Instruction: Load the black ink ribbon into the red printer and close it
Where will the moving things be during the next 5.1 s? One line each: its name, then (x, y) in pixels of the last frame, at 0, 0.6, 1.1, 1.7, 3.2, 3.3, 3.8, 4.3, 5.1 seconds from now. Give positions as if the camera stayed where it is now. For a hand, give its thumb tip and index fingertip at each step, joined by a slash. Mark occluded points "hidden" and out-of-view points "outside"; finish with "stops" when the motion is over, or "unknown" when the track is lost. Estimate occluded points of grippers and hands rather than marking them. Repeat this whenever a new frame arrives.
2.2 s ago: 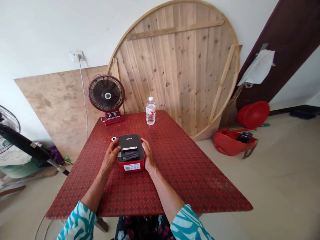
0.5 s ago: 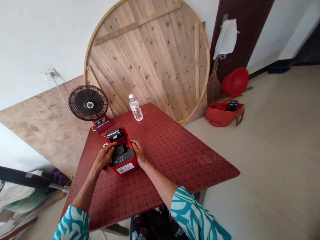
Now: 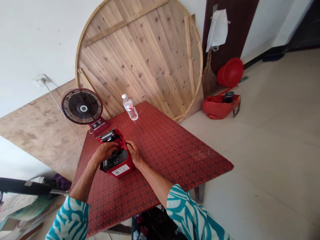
black ink ribbon roll: (116, 151) (117, 152) (116, 151) (116, 150) (91, 161) stops
black ink ribbon roll: (102, 149) (102, 149) (102, 149) hidden (93, 151) (92, 151) (113, 150) (116, 151) (114, 156)

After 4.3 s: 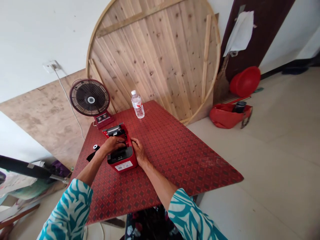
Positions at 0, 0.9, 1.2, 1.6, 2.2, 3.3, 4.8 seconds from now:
black ink ribbon roll: (120, 146) (121, 150) (119, 152) (116, 154) hidden hidden (120, 146)
left hand: (123, 145)/(125, 145) (119, 162)/(121, 163) (119, 165)/(121, 164) (117, 166)/(120, 163) (107, 150)/(106, 144) (110, 158)/(110, 144) (121, 147)/(126, 143)
right hand: (132, 141)/(129, 139) (133, 142)/(130, 139) (132, 132)/(131, 130) (127, 127)/(124, 131) (128, 140)/(128, 136) (133, 142)/(132, 139) (131, 140)/(129, 138)

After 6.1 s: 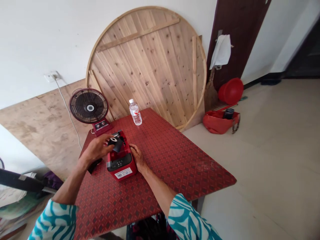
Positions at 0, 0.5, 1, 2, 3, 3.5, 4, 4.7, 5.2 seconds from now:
black ink ribbon roll: (95, 164) (95, 164) (95, 164) (112, 150) (120, 156) (121, 156) (120, 157) hidden hidden
black ink ribbon roll: (115, 142) (102, 146) (102, 150) stops
left hand: (111, 145)/(113, 138) (103, 148)/(103, 145) unknown
right hand: (131, 148)/(128, 145) (132, 148)/(129, 145) (132, 148)/(130, 146) (132, 148)/(129, 146) (132, 148)/(129, 145) (132, 148)/(129, 145) (132, 149)/(129, 145) (127, 140)/(125, 143) (127, 147)/(127, 142)

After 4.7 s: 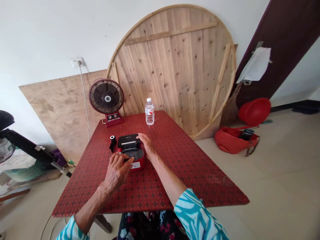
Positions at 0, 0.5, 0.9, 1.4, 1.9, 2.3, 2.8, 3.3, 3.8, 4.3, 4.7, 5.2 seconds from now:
black ink ribbon roll: hidden hidden hidden hidden hidden (129, 146) (129, 146) (129, 146) (128, 146) (129, 146) (130, 145) (115, 139)
left hand: (130, 165)/(134, 159) (120, 146)/(118, 141) (119, 147)/(120, 141) (120, 153)/(120, 142) (120, 153)/(120, 143) (120, 153)/(119, 143) (123, 147)/(123, 140) (129, 141)/(132, 142) (129, 145)/(131, 144) (129, 148)/(133, 148) (129, 147)/(133, 143) (116, 141)/(115, 135)
right hand: (139, 135)/(136, 138) (139, 142)/(138, 138) (140, 142)/(139, 138) stops

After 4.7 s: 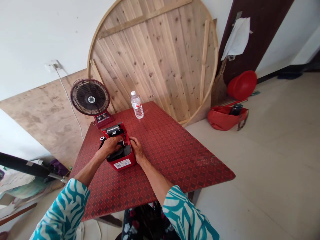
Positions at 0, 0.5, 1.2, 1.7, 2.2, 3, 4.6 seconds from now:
black ink ribbon roll: (119, 144) (101, 141) (92, 157) stops
black ink ribbon roll: (102, 140) (102, 140) (102, 140) (104, 141) (92, 141) (119, 145) (118, 148)
left hand: (119, 146)/(123, 141) (104, 143)/(102, 137) (94, 150)/(95, 145) (104, 143)/(105, 140) (95, 142)/(97, 138) (120, 147)/(124, 148) (120, 160)/(123, 158)
right hand: (131, 140)/(128, 138) (131, 141)/(129, 138) (132, 141)/(130, 139) (132, 141)/(130, 138) (132, 141)/(129, 138) (131, 141)/(128, 138) (129, 131)/(128, 129)

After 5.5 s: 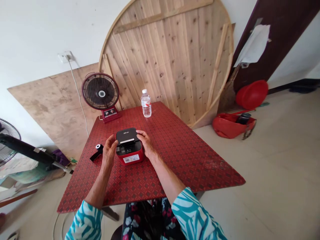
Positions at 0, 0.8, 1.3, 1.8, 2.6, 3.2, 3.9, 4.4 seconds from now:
black ink ribbon roll: hidden hidden hidden hidden (128, 145) (128, 143) (128, 141) (106, 131)
left hand: (116, 141)/(114, 136) (117, 142)/(116, 136) (117, 148)/(117, 138) (118, 149)/(118, 138) (118, 149)/(119, 138) (131, 143)/(132, 143) (129, 144)/(133, 140) (107, 133)/(106, 127)

